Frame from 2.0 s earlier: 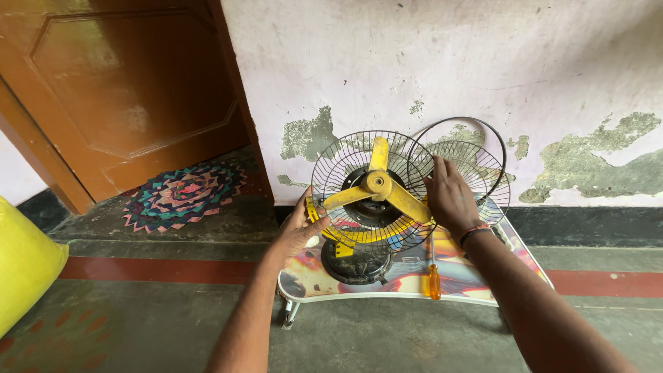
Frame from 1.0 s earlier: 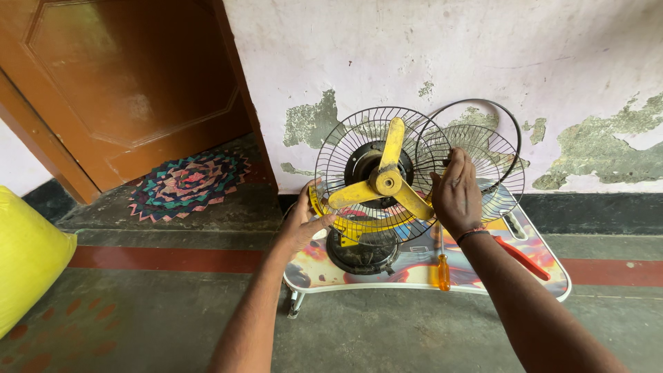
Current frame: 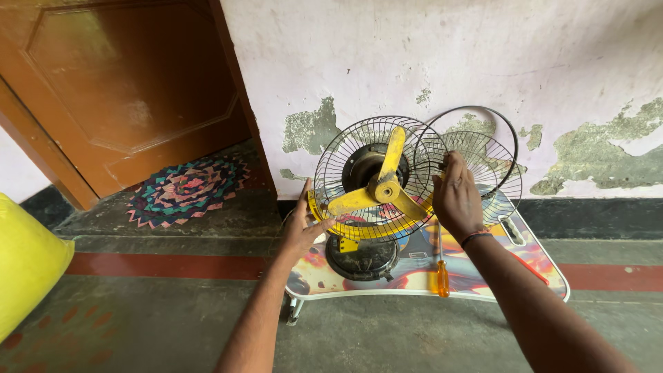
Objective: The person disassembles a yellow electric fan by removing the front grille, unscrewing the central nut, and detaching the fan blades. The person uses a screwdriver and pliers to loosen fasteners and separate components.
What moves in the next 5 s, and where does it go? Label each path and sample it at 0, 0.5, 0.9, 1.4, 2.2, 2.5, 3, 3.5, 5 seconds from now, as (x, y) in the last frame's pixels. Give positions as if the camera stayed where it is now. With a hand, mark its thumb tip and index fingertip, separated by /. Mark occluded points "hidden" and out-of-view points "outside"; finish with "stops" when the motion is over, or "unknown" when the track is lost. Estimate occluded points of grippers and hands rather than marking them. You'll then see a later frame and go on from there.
yellow and black table fan: (373, 199) (376, 194) (390, 195) (403, 194) (403, 199) (401, 190) stops
yellow three-blade fan propeller: (386, 192) (366, 188) (372, 185) (376, 177) (378, 176) (377, 170) stops
left hand: (335, 220)/(309, 178) (322, 204)/(303, 176) (345, 184)/(326, 160) (374, 207)/(365, 156) (379, 192)/(366, 158) (377, 189)/(376, 153) (376, 189)/(373, 167) (370, 187)/(375, 157) (369, 196)/(375, 158)
right hand: (436, 179)/(448, 157) (432, 196)/(443, 176) (438, 211)/(450, 185) (392, 231)/(412, 204) (418, 128)/(428, 101) (408, 129)/(415, 116) (409, 133)/(412, 112) (407, 133)/(410, 110) (424, 132)/(422, 121)

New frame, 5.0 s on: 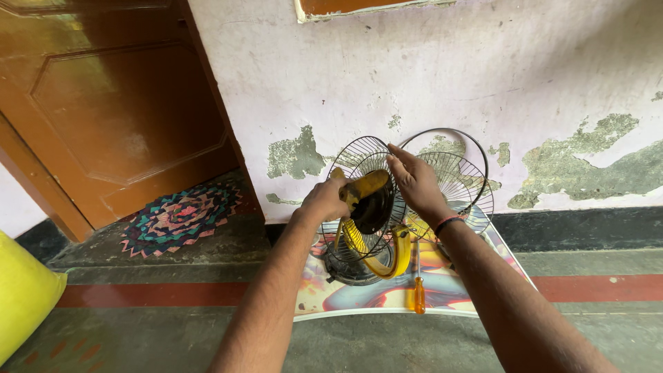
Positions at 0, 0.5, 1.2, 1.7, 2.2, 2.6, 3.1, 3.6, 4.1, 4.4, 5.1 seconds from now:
orange-handled screwdriver: (418, 281) (418, 281) (421, 281) (488, 216) (409, 222) (398, 220) stops
left hand: (346, 218)/(352, 183) (345, 219)/(353, 184) (345, 215)/(350, 183) (348, 214)/(349, 191) (347, 211)/(346, 193) (346, 212)/(347, 195) (347, 212)/(347, 195) (347, 212)/(348, 195) (347, 213)/(348, 194) (348, 213)/(347, 195) (345, 215)/(349, 189)
right hand: (390, 158)/(391, 147) (395, 159)/(392, 149) (416, 296)/(428, 280) (519, 226)/(533, 224) (438, 237)/(453, 221) (417, 236)/(428, 222) (419, 239)/(421, 225) (420, 241)/(424, 226) (422, 241)/(427, 226) (422, 242)/(427, 220) (423, 232)/(424, 213)

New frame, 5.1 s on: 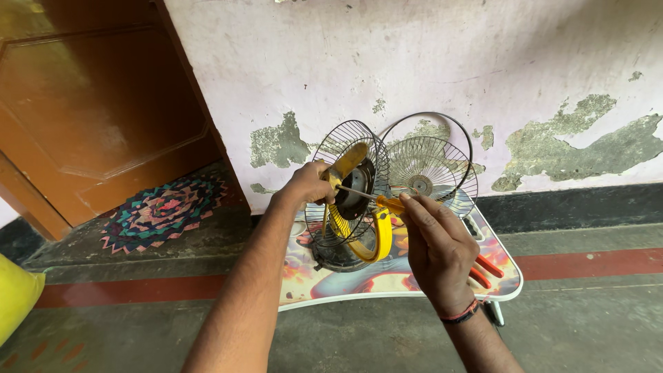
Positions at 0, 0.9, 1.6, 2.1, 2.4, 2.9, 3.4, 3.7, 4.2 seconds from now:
right hand: (405, 213)/(405, 194) (395, 226)/(405, 201) (403, 199)/(414, 176) (409, 203)/(420, 185) (403, 206)/(413, 193) (404, 208)/(403, 193) (399, 197)/(404, 179) (392, 202)/(400, 191) (390, 199)/(400, 190)

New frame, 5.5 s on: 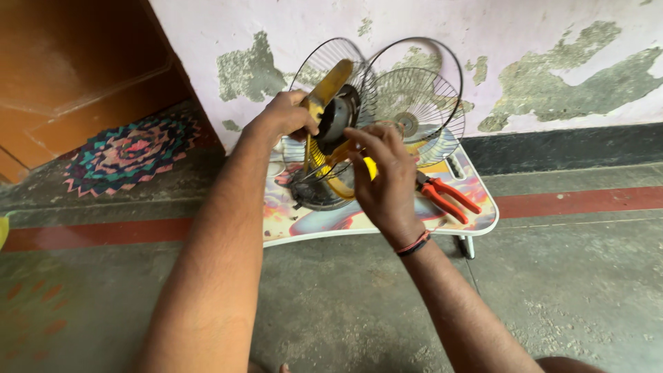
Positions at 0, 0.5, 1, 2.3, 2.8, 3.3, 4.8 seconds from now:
orange-handled screwdriver: (336, 156) (319, 161) (290, 163) (337, 216) (329, 206) (332, 207) hidden
left hand: (313, 130)/(317, 109) (275, 154)/(266, 142) (304, 215)/(302, 216) (303, 214)/(297, 207) (309, 214)/(303, 214) (285, 169)/(280, 166) (358, 183)/(322, 163)
right hand: (353, 154)/(350, 131) (344, 154)/(328, 136) (315, 150)/(288, 136) (343, 223)/(338, 212) (337, 211)/(337, 202) (341, 215)/(343, 198) (353, 104)/(348, 32)

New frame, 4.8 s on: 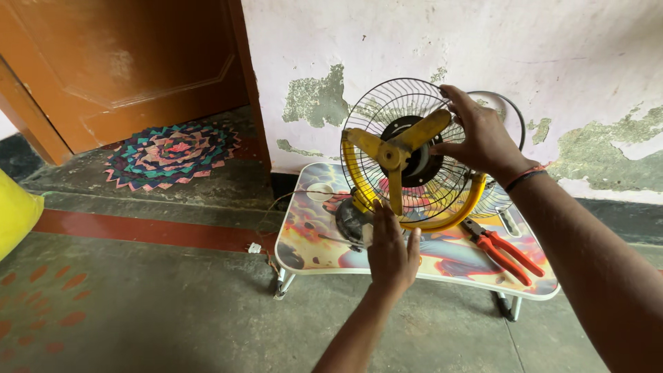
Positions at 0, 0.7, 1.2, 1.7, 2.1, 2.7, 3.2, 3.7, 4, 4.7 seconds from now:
orange-handled screwdriver: hidden (366, 249) (386, 251) (395, 246) (396, 247) (398, 248) (399, 248) (404, 252) (417, 251) (412, 249)
left hand: (418, 229)/(382, 203) (420, 230)/(401, 197) (382, 259)/(366, 255) (367, 247)/(362, 249) (310, 237)/(306, 239) (310, 251)/(304, 246) (307, 255)/(304, 242) (323, 250)/(319, 249) (414, 259)/(409, 258) (371, 246)/(371, 241)
right hand: (431, 152)/(442, 87) (432, 161)/(439, 83) (397, 261)/(397, 246) (407, 255)/(405, 242) (402, 255)/(402, 242) (403, 255)/(403, 241) (403, 256)/(403, 242) (405, 257)/(409, 241) (417, 272)/(416, 251) (463, 265)/(463, 262)

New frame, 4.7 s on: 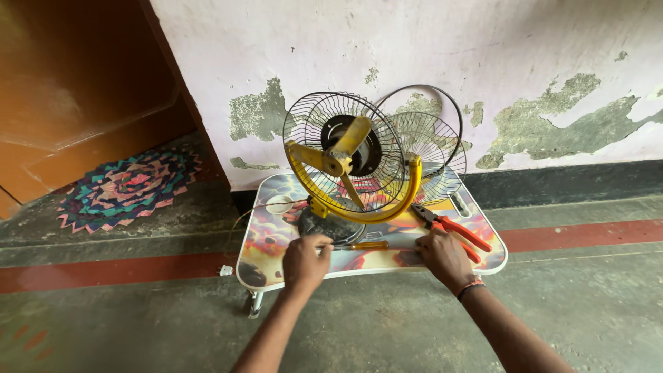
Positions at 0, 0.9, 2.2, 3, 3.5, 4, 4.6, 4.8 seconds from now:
yellow three-blade fan propeller: (336, 163) (339, 161) (349, 157) (346, 163) (346, 162) (347, 162) (359, 172) (364, 171)
left hand: (329, 245)/(329, 240) (296, 116)/(298, 117) (341, 142)/(332, 90) (328, 131)/(333, 105) (328, 131)/(334, 106) (330, 129)/(335, 105) (341, 143)/(333, 104) (339, 143)/(333, 104)
right hand: (419, 247)/(420, 244) (400, 154)/(404, 131) (344, 162)/(375, 148) (334, 162)/(366, 147) (333, 164)/(365, 146) (334, 169)/(361, 146) (342, 170)/(375, 157) (353, 170)/(375, 156)

